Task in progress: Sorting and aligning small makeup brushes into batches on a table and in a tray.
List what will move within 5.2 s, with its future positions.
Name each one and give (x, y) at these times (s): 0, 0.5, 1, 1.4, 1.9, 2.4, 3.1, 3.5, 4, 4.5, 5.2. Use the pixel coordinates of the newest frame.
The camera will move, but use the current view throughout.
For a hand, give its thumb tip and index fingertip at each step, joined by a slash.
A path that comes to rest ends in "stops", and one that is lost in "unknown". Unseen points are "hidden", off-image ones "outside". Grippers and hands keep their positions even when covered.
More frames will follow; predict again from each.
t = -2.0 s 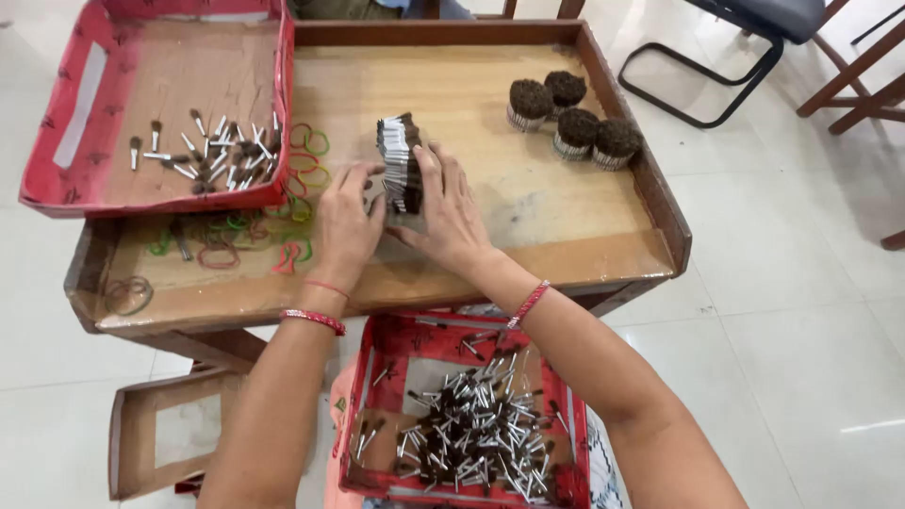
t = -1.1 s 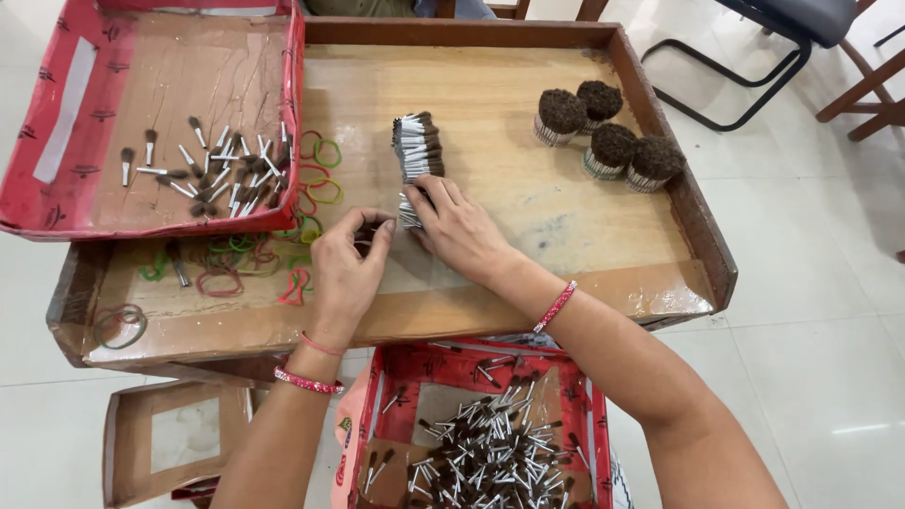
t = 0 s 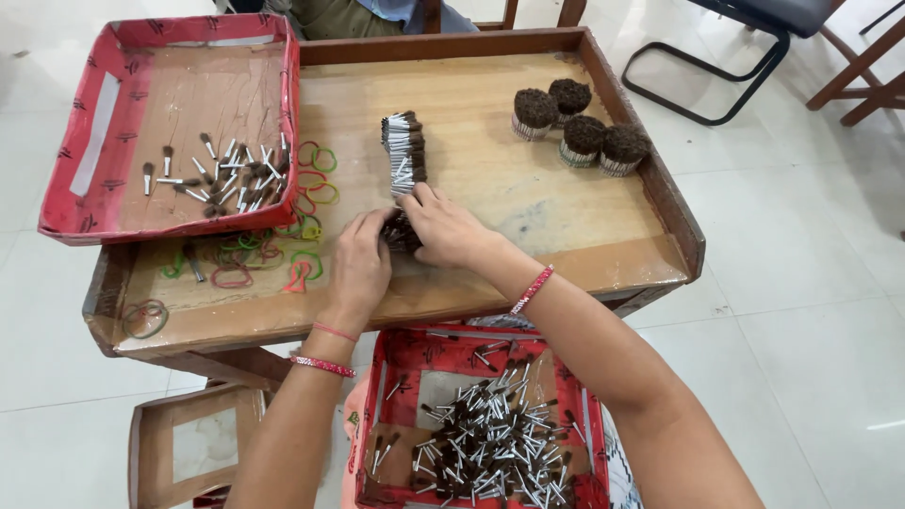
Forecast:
bunch of small makeup brushes: (400, 230) (422, 233) (414, 233) (412, 235) (416, 234) (405, 235) (398, 232) (400, 243) (437, 223) (442, 231) (469, 370)
left hand: (376, 239)/(389, 209) (383, 252)/(392, 218) (382, 237)/(382, 211) (374, 206)/(373, 187) (359, 209)/(356, 189) (350, 205)/(360, 192) (359, 208)/(376, 181) (395, 279)/(390, 243) (404, 248)/(401, 237) (426, 234)/(428, 211) (447, 344)/(455, 318)
right hand: (424, 251)/(405, 202) (424, 273)/(438, 195) (415, 259)/(413, 203) (439, 193)/(430, 182) (426, 226)/(430, 187) (416, 264)/(402, 214) (410, 237)/(403, 218) (409, 246)/(405, 220) (433, 233)/(426, 226) (429, 241)/(421, 237) (479, 331)/(453, 340)

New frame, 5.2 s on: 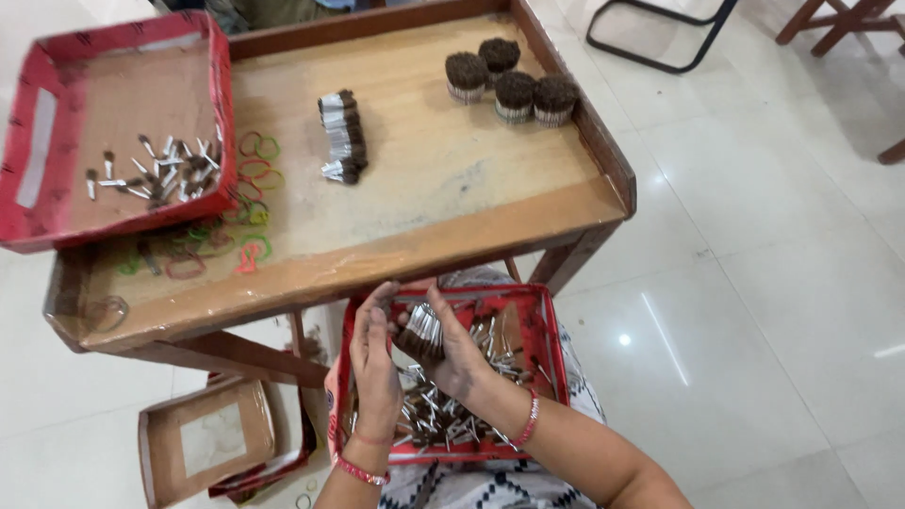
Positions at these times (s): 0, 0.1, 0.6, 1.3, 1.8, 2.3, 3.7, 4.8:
bunch of small makeup brushes: (420, 331) (417, 328) (419, 330) hidden hidden hidden (446, 336) (434, 328)
left hand: (387, 306)/(398, 282) (373, 307)/(394, 286) (372, 300)/(392, 282) (441, 314)/(439, 290) (447, 325)/(439, 300) (458, 323)/(447, 295) (433, 312)/(432, 293) (423, 362)/(416, 358)
right hand: (430, 294)/(407, 306) (441, 291)/(409, 305) (438, 300)/(413, 306) (447, 316)/(420, 307) (449, 321)/(426, 305) (454, 321)/(427, 303) (446, 314)/(415, 310) (461, 300)/(419, 300)

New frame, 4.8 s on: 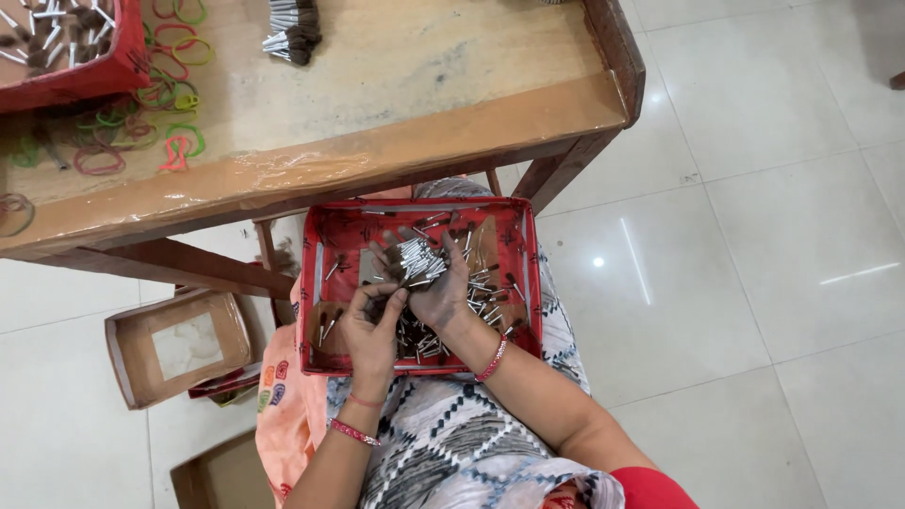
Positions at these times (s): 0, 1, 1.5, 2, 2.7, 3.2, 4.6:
bunch of small makeup brushes: (417, 260) (416, 271) (413, 270) (411, 274) (397, 286) (398, 281) (409, 279)
left hand: (402, 295)/(395, 290) (391, 297)/(387, 282) (405, 300)/(399, 290) (393, 302)/(384, 290) (350, 263)/(353, 235) (342, 262)/(355, 228) (370, 257)/(370, 233)
right hand: (448, 232)/(402, 229) (428, 242)/(406, 245) (437, 238)/(406, 244) (430, 237)/(407, 244) (412, 253)/(391, 250) (421, 246)/(393, 250) (423, 257)/(398, 253)

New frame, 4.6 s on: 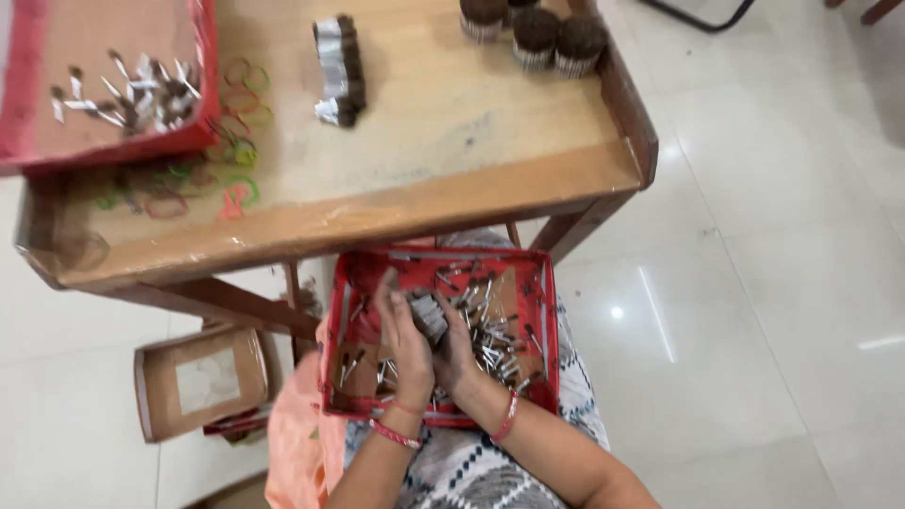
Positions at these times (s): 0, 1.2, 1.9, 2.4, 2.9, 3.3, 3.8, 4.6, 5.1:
left hand: (392, 295)/(393, 272) (456, 287)/(448, 263) (457, 301)/(448, 279) (447, 292)/(440, 268) (438, 292)/(429, 269) (449, 287)/(443, 264) (435, 278)/(420, 256) (451, 285)/(442, 261) (459, 292)/(450, 268)
right hand: (441, 295)/(417, 292) (464, 291)/(439, 270) (457, 300)/(429, 279) (444, 290)/(417, 285) (444, 290)/(420, 288) (458, 297)/(432, 282) (454, 305)/(429, 288) (462, 289)/(436, 286) (464, 293)/(442, 273)

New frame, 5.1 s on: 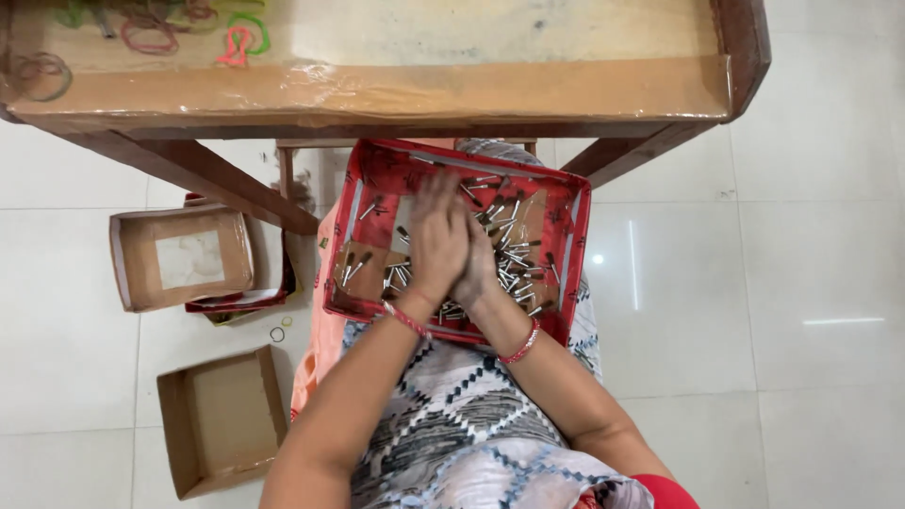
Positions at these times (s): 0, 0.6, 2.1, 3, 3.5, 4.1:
left hand: (473, 216)/(465, 188) (449, 199)/(440, 172) (466, 225)/(456, 196) (458, 203)/(452, 175) (453, 201)/(455, 172) (479, 206)/(465, 178)
right hand: (477, 217)/(454, 191) (460, 213)/(428, 206) (466, 226)/(444, 205) (460, 208)/(428, 204) (464, 206)/(434, 200) (490, 195)/(445, 175)

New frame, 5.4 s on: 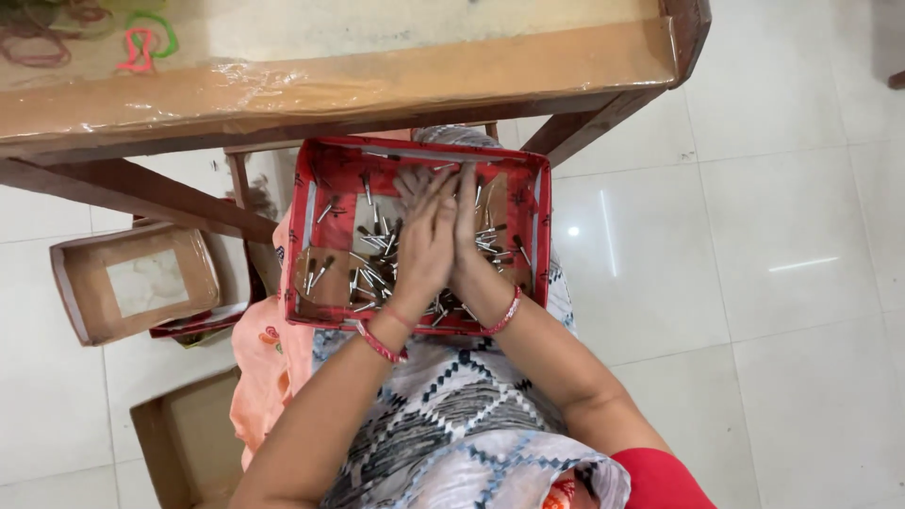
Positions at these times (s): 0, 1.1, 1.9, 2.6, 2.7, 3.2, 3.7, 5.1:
left hand: (449, 195)/(450, 168) (435, 198)/(436, 177) (446, 207)/(447, 186) (455, 213)/(450, 187) (439, 197)/(438, 173) (460, 201)/(460, 173) (477, 211)/(479, 182) (444, 218)/(443, 191)
right hand: (474, 172)/(414, 157) (456, 186)/(402, 183) (466, 193)/(407, 193) (477, 192)/(420, 175) (470, 190)/(425, 191) (479, 188)/(427, 184) (501, 199)/(455, 173) (517, 182)/(471, 175)

